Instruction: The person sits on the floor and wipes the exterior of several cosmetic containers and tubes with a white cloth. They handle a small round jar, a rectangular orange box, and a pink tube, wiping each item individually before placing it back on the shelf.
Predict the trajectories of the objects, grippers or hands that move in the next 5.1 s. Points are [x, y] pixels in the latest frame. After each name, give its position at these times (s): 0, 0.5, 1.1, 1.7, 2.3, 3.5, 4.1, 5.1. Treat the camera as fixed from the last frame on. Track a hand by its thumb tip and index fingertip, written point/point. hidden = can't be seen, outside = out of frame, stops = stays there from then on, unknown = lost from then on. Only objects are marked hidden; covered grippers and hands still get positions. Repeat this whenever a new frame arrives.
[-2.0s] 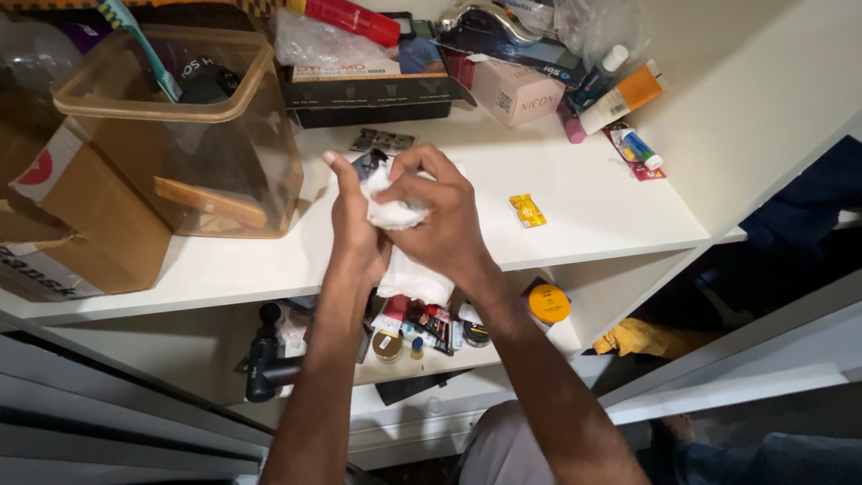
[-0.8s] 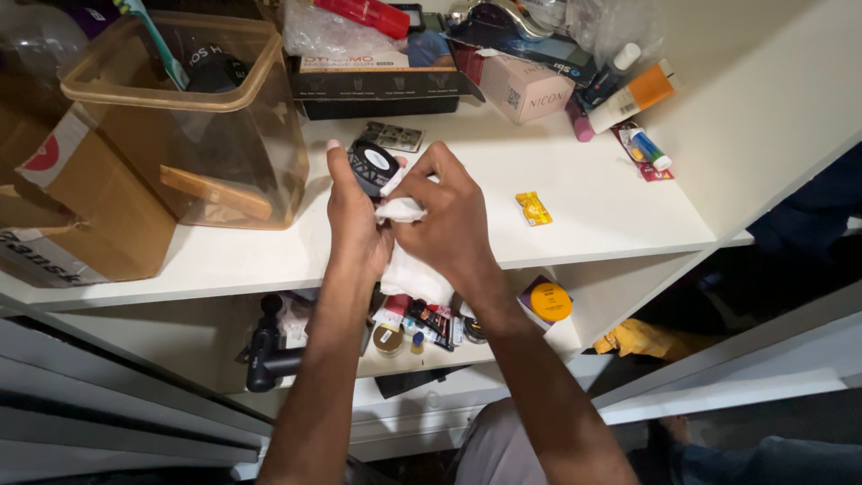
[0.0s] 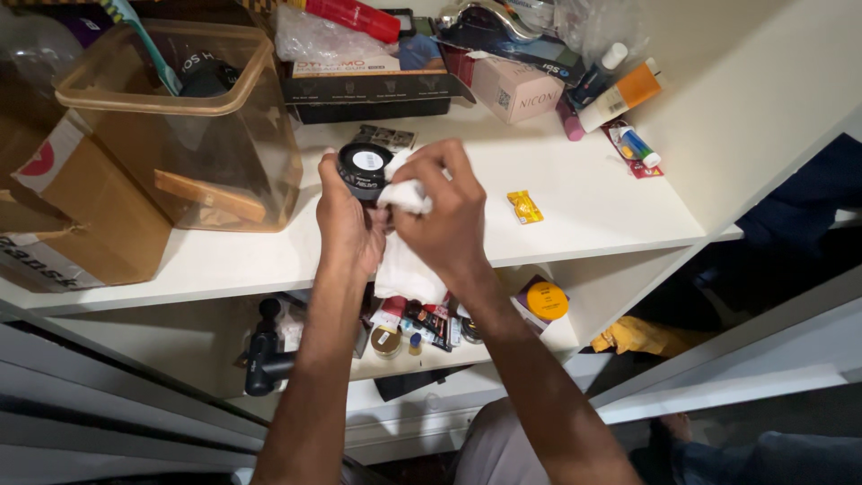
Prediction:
small round dark jar: [365, 170] [361, 169] [386, 179] [383, 177] [401, 192] [377, 153] [375, 171] [381, 168]
white cloth: [403, 242] [396, 211] [405, 253] [407, 249] [414, 245] [407, 244] [408, 251] [403, 252]
left hand: [326, 149]/[366, 163] [337, 147]/[373, 143] [367, 153]/[396, 158] [356, 149]/[391, 155] [396, 159]/[406, 141] [344, 142]/[378, 142] [346, 148]/[373, 157] [358, 141]/[387, 162]
right hand: [404, 191]/[401, 175] [400, 203]/[371, 161] [419, 188]/[401, 155] [412, 190]/[403, 165] [406, 153]/[401, 133] [400, 194]/[386, 155] [397, 192]/[390, 169] [394, 176]/[394, 157]

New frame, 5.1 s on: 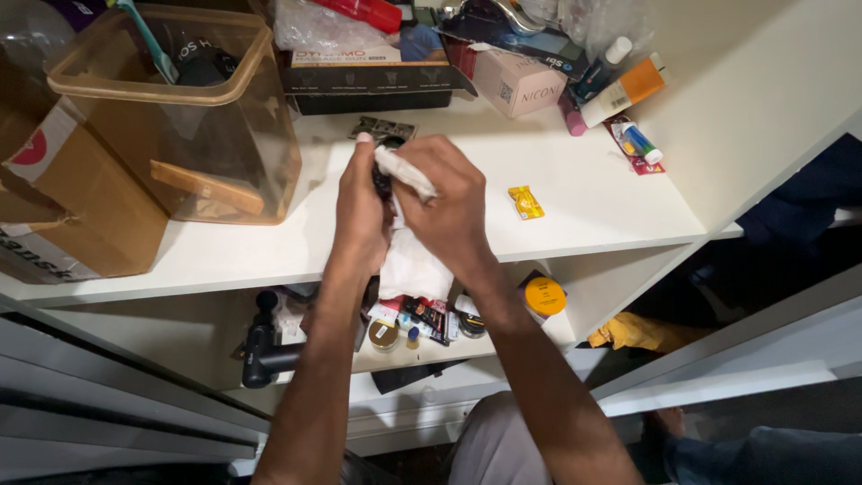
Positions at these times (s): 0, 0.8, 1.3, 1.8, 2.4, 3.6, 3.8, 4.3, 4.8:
small round dark jar: [385, 164] [367, 161] [379, 141] [381, 177] [386, 152] [388, 152] [403, 167] [400, 160] [397, 154]
left hand: [363, 137]/[392, 158] [390, 154]/[383, 154] [340, 153]/[378, 146] [375, 147]/[381, 151] [355, 149]/[366, 146] [361, 148]/[386, 146] [372, 139]/[397, 145] [369, 148]/[382, 130] [363, 137]/[394, 148]
right hand: [399, 173]/[399, 153] [412, 160]/[412, 137] [394, 199]/[374, 154] [409, 182]/[390, 145] [410, 161]/[420, 154] [386, 163]/[409, 124] [393, 174]/[415, 148] [389, 168]/[393, 123] [382, 159]/[416, 154]

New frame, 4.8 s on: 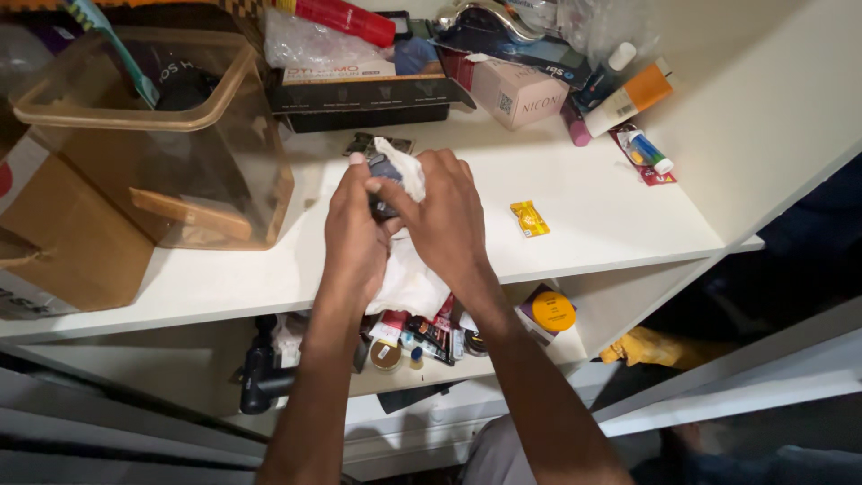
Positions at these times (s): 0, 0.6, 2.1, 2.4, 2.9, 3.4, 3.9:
small round dark jar: [384, 183] [372, 193] [362, 211] [362, 211] [362, 211] hidden hidden
white cloth: [407, 263] [402, 259] [422, 238] [422, 238] [415, 210] [361, 158] [371, 164]
orange and white tube: [628, 98] [628, 98] [624, 84] [429, 115] [333, 139] [378, 104] [407, 97]
left hand: [352, 162]/[385, 171] [350, 150]/[345, 166] [407, 172]/[393, 169] [338, 150]/[361, 148] [351, 154]/[347, 149] [377, 186]/[384, 149] [400, 176]/[364, 129]
right hand: [372, 185]/[409, 176] [412, 172]/[430, 162] [591, 101]/[614, 86] [443, 139]/[452, 123] [406, 237]/[430, 184] [406, 194]/[378, 138] [418, 186]/[389, 136]

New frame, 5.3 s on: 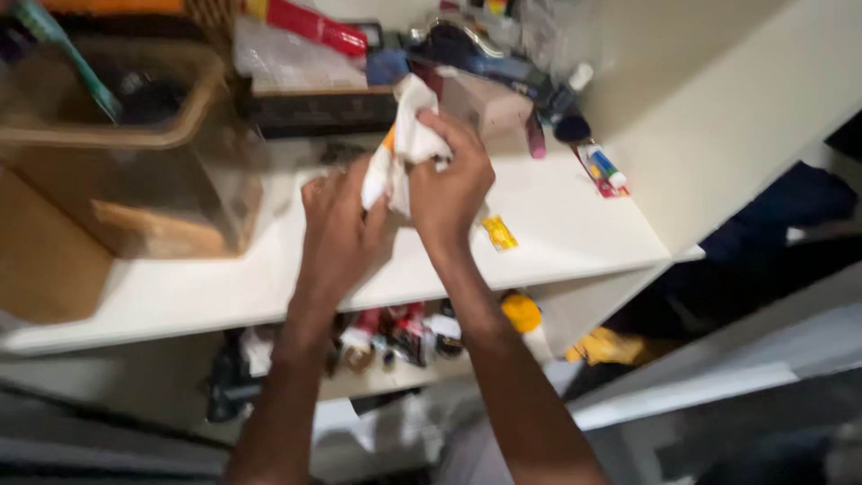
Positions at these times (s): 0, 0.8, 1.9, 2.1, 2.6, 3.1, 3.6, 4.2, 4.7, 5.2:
white cloth: [411, 141] [426, 190] [432, 197] [435, 192] [439, 198] [377, 176] [353, 173] [412, 154] [398, 203] [429, 199]
orange and white tube: [384, 158] [397, 161] [400, 182] [396, 187] [380, 172] [345, 155] [356, 125] [357, 115] [358, 138] [376, 153]
left hand: [381, 200]/[372, 160] [389, 186]/[378, 160] [401, 234]/[393, 149] [404, 232]/[394, 149] [401, 206]/[360, 140] [347, 185]/[359, 179] [337, 175]/[351, 158] [368, 149]/[366, 143] [362, 166]/[369, 153] [376, 173]/[385, 158]
right hand: [422, 153]/[420, 119] [423, 160]/[417, 152] [414, 169]/[416, 156] [427, 160]/[419, 166] [476, 160]/[448, 155] [373, 199]/[370, 159] [356, 189]/[350, 145] [383, 173]/[399, 194] [389, 166]/[390, 170] [451, 159]/[425, 189]

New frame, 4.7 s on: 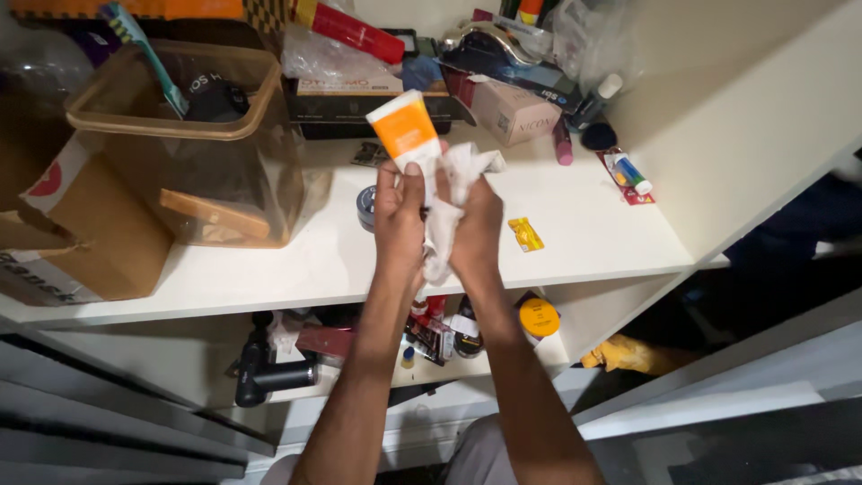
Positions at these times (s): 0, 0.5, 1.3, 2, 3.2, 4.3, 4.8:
white cloth: [448, 202] [474, 200] [478, 169] [457, 173] [462, 235] [439, 282] [455, 245]
orange and white tube: [411, 141] [427, 155] [419, 155] [442, 161] [446, 186] [413, 181] [403, 181]
left hand: [414, 167]/[419, 156] [425, 174]/[433, 161] [446, 177]/[439, 159] [433, 184]/[458, 180] [447, 185]/[454, 173] [389, 177]/[424, 155] [382, 164]/[419, 143]
right hand: [442, 168]/[439, 172] [498, 164]/[468, 192] [467, 175]/[469, 161] [452, 195]/[468, 155] [479, 172]/[472, 160] [431, 192]/[425, 148] [482, 186]/[484, 173]

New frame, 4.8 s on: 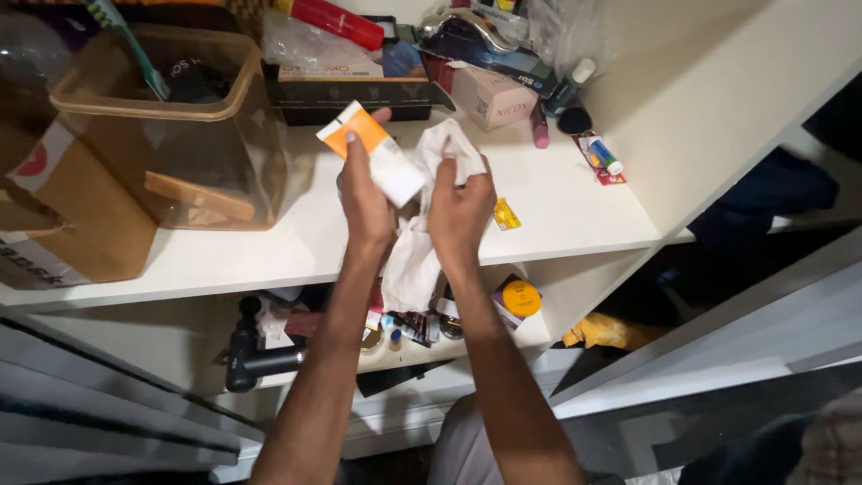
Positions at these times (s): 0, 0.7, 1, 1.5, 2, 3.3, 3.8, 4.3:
white cloth: [423, 216] [415, 238] [402, 264] [397, 236] [403, 247] stops
orange and white tube: [370, 154] [390, 147] [358, 140] [355, 137] [381, 143] [395, 130] [414, 124] [412, 130]
left hand: [348, 136]/[386, 116] [412, 143]/[411, 130] [383, 128]/[393, 125] [325, 121]/[372, 111] [371, 125]/[408, 134] [365, 128]/[401, 127] [401, 140]/[416, 126] [405, 141]/[416, 123]
right hand: [447, 157]/[449, 145] [439, 147]/[423, 150] [398, 172]/[398, 129] [392, 161]/[387, 138] [427, 144]/[406, 147] [405, 164]/[397, 113] [415, 168]/[408, 132] [428, 159]/[424, 123]

